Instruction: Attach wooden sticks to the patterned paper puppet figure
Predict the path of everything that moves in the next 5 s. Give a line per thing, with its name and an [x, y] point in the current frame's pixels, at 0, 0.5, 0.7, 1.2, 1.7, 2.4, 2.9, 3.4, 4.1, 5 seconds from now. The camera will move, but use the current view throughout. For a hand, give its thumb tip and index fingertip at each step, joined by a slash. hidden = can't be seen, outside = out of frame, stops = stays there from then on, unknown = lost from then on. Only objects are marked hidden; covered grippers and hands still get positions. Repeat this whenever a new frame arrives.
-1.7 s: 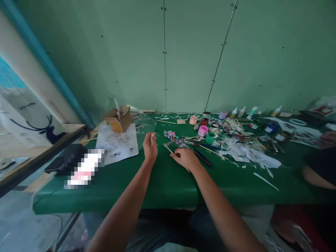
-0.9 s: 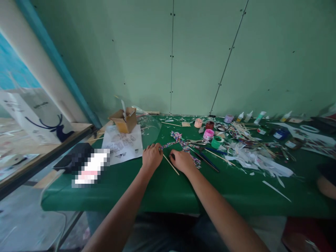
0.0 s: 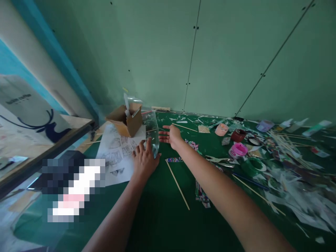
thin wooden stick: hidden hidden hidden hidden hidden hidden hidden [150, 131] [197, 137] [185, 152]
thin wooden stick: hidden hidden hidden hidden hidden hidden hidden hidden [196, 138] [185, 155]
thin wooden stick: hidden hidden hidden hidden hidden hidden hidden hidden [197, 138] [189, 155]
printed white paper sheet: [120, 155] [120, 155] [120, 155] [118, 152] [116, 142] [116, 141] [115, 142] [115, 144] [119, 160] [119, 160]
small open cardboard box: [127, 121] [127, 121] [127, 121] [127, 121] [125, 118] [122, 119] [121, 120] [123, 122] [122, 126] [122, 126]
clear plastic sheet: [150, 130] [146, 123] [145, 122] [150, 123] [139, 118] [136, 116] [136, 116] [140, 120] [153, 148] [153, 148]
left hand: [158, 152]/[150, 138] [146, 149]/[144, 140] [145, 146]/[144, 142] [146, 166]/[139, 146] [119, 151]/[116, 146] [114, 151]/[112, 146] [116, 152]/[115, 146] [122, 153]/[121, 147] [183, 138]/[184, 133] [169, 138]/[174, 136]
right hand: [169, 128]/[162, 127] [148, 142]/[145, 141] [148, 143]/[145, 142] [143, 143]/[140, 144] [143, 143]/[138, 141] [143, 129]/[139, 127] [154, 122]/[151, 122] [157, 129]/[157, 130] [213, 154]/[206, 156] [201, 166]/[198, 169]

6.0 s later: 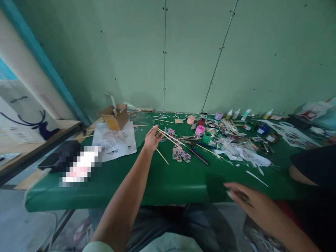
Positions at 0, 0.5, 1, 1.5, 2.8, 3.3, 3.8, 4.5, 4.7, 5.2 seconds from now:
thin wooden stick: [173, 139] [181, 132] [178, 141] [167, 146] [174, 177] [177, 179] [177, 179] [177, 178] stops
thin wooden stick: [169, 139] [161, 140] [160, 143] stops
dark red craft knife: [200, 157] [201, 153] [203, 150] [204, 147] [207, 152] [206, 188] [202, 184] stops
left hand: [157, 125]/[158, 125] [153, 127]/[149, 126] [174, 141]/[180, 135] [171, 146]/[172, 145] [185, 174]/[186, 176] [188, 173]/[188, 176] [188, 174]/[189, 176] [188, 174]/[189, 175] [186, 172]/[190, 173] [190, 172]/[190, 173]
right hand: [223, 186]/[217, 180] [186, 141]/[184, 144] [182, 144]/[183, 150] [208, 148]/[206, 147] [204, 157]/[204, 152] [204, 188]/[198, 176] [202, 185]/[196, 175] [203, 190]/[196, 177] [204, 190]/[199, 177] [202, 187]/[197, 175]

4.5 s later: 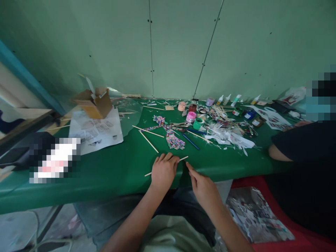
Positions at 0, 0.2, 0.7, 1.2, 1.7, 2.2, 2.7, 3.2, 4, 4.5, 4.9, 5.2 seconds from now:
dark red craft knife: [191, 172] [190, 170] [191, 169] [189, 167] [188, 168] [186, 166] [185, 164] stops

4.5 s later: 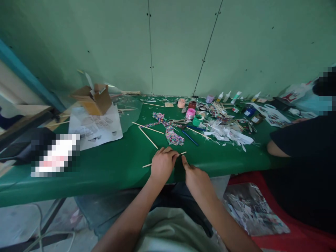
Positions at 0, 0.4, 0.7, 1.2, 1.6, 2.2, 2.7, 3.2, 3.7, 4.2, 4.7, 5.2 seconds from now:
thin wooden stick: [164, 160] [165, 160] [164, 160] [165, 160] [164, 160] [163, 161] [162, 161] [161, 161] [161, 161] [160, 161] [155, 130] [159, 130]
dark red craft knife: [182, 160] [183, 160] [182, 159] [182, 160] [182, 160] [181, 160] [179, 159] [178, 158] [177, 158] [206, 143] [218, 143] [218, 143]
left hand: [177, 154]/[178, 156] [177, 154]/[178, 157] [177, 154]/[178, 156] [177, 154]/[178, 156] [177, 154]/[178, 156] [176, 153]/[177, 156] [174, 154]/[175, 156] [174, 153]/[175, 156] [174, 154]/[174, 157] [174, 154]/[174, 156] [167, 128]/[166, 127] [168, 131]/[170, 131]
right hand: [190, 170]/[183, 157] [190, 170]/[183, 157] [190, 169]/[183, 156] [190, 169]/[183, 157] [190, 169]/[183, 157] [189, 167]/[181, 155] [189, 167]/[180, 155] [187, 167]/[179, 155] [187, 168]/[178, 155] [205, 147]/[203, 137] [191, 120]/[188, 124] [172, 119]/[175, 132]

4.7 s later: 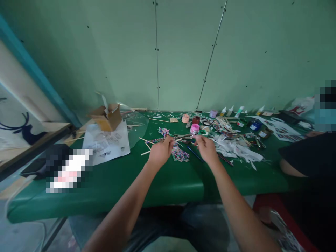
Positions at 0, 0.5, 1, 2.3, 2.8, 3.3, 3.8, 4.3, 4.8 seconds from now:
thin wooden stick: [161, 146] [166, 146] [166, 146] [156, 144] [154, 143] [155, 142] [156, 142] [157, 141] [159, 140]
blue-handled pliers: [193, 152] [193, 152] [193, 152] hidden [176, 141] [175, 142] [176, 142] [177, 142] [180, 140]
left hand: [173, 145]/[172, 144] [174, 147]/[175, 147] [171, 146]/[174, 144] [166, 140]/[167, 139] [161, 137]/[163, 135] [164, 138]/[166, 137] stops
right hand: [196, 137]/[193, 141] [177, 136]/[180, 148] [178, 138]/[178, 145] unknown

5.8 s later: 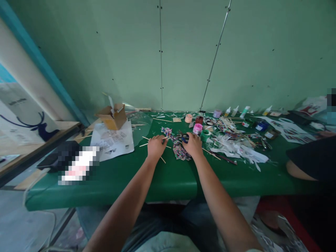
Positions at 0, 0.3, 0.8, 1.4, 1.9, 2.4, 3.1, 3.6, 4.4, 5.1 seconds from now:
thin wooden stick: [155, 142] [157, 141] [158, 141] [162, 142] [163, 144] [164, 176] [164, 180] stops
dark red craft knife: [227, 159] [227, 159] [227, 159] [226, 160] [239, 162] [192, 181] [193, 180] [191, 181] [189, 181] [188, 179]
blue-handled pliers: [185, 139] [183, 140] [184, 144] [185, 150] stops
left hand: [167, 139]/[165, 141] [168, 141]/[167, 140] [170, 140]/[170, 137] [172, 140]/[175, 137] [173, 144]/[174, 144] [180, 173]/[181, 175] stops
right hand: [183, 141]/[186, 133] [180, 141]/[182, 135] [180, 139]/[177, 138] [225, 160]/[224, 157] [233, 163]/[236, 158] [196, 186]/[192, 177] [198, 186]/[193, 179] [196, 191]/[189, 176] [196, 195]/[188, 175] [197, 194]/[188, 176]

